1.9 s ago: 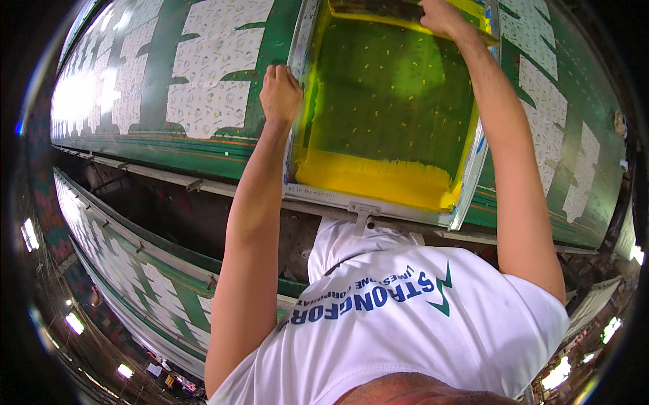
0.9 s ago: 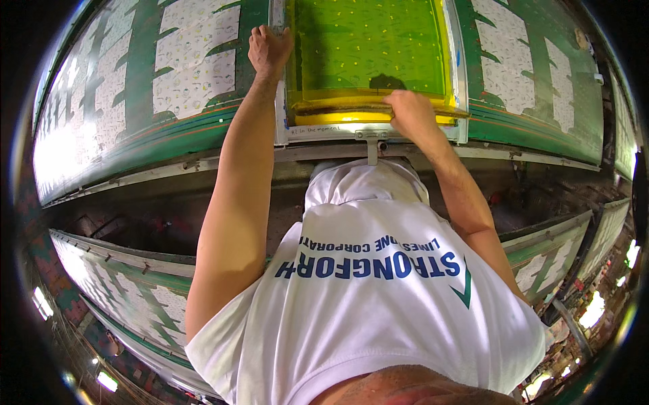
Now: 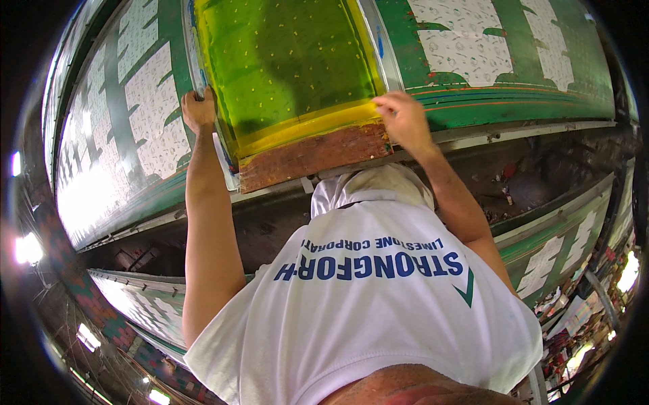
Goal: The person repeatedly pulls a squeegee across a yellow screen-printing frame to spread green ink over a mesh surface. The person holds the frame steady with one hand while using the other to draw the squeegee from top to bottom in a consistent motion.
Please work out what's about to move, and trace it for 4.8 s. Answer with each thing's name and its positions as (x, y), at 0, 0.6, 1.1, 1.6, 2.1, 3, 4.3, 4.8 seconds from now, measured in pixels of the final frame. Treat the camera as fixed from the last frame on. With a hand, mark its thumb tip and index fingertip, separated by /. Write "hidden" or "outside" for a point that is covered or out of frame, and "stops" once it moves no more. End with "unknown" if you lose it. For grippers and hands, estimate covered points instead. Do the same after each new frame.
yellow-green mesh screen-printing frame: (287, 66) (291, 55) (361, 30) (451, 30) (460, 42) (454, 34) (452, 45) (454, 45)
wooden squeegee: (314, 154) (314, 154) (387, 126) (481, 121) (485, 121) (474, 89) hidden (473, 86)
left hand: (208, 88)/(197, 95) (207, 90)/(194, 96) (248, 49)/(233, 56) (369, 28)/(348, 30) (370, 31)/(348, 33) (370, 25)/(364, 30) (366, 37)/(365, 37) (368, 29)/(362, 30)
right hand: (377, 112)/(376, 102) (386, 89)/(398, 70) (458, 68)/(470, 52) (517, 78)/(524, 67) (512, 91)/(519, 70) (486, 92)/(480, 79) outside (489, 85)/(479, 76)

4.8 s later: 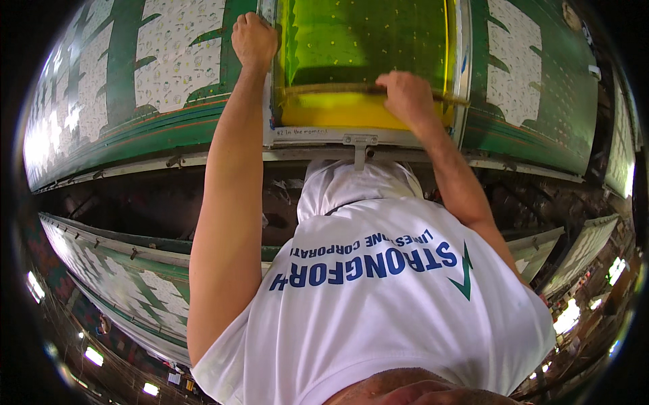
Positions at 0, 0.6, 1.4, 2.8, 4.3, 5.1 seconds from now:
yellow-green mesh screen-printing frame: (367, 43) (366, 43) (354, 29) (507, 73) (504, 74) (502, 66)
wooden squeegee: (373, 92) (370, 113) (365, 134) (496, 154) (503, 123) (516, 4)
left hand: (262, 20)/(257, 21) (276, 15)/(253, 17) (261, 20)/(244, 25) (442, 39)/(426, 31) (451, 37)/(443, 37) (448, 41)/(443, 40)
right hand: (391, 93)/(381, 81) (389, 126)/(379, 111) (453, 91)/(466, 84) (536, 125)/(542, 115) (510, 134)/(511, 118) (509, 2)/outside

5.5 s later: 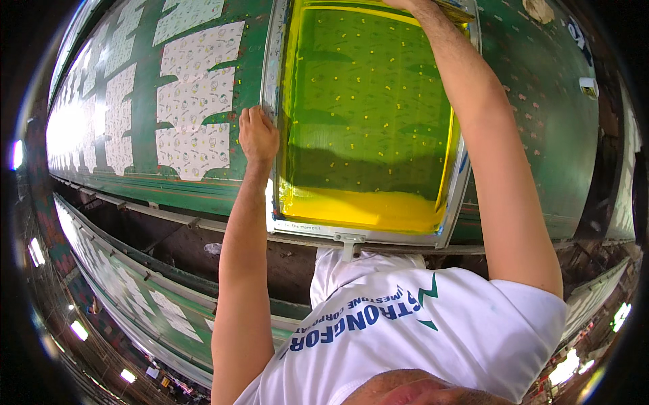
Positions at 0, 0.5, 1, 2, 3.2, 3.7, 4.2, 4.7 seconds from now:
yellow-green mesh screen-printing frame: (370, 113) (370, 130) (370, 128) (372, 99) (387, 99) (484, 148) (537, 239) (525, 289)
wooden squeegee: (406, 4) (383, 91) (369, 203) (365, 223) (362, 219) (411, 264) (432, 294) (473, 278)
left hand: (262, 112)/(261, 110) (270, 109)/(267, 106) (279, 98)/(272, 97) (280, 100)/(259, 95) (273, 92)/(259, 93) (378, 47)/(348, 40) (556, 98)/(541, 58) (572, 207)/(580, 183)
right hand: outside (395, 95)/(381, 82) (382, 210)/(372, 193) (424, 200)/(432, 182) (444, 193)/(463, 178) (480, 250)/(498, 240) (471, 319)/(482, 316) (466, 337)/(466, 339)

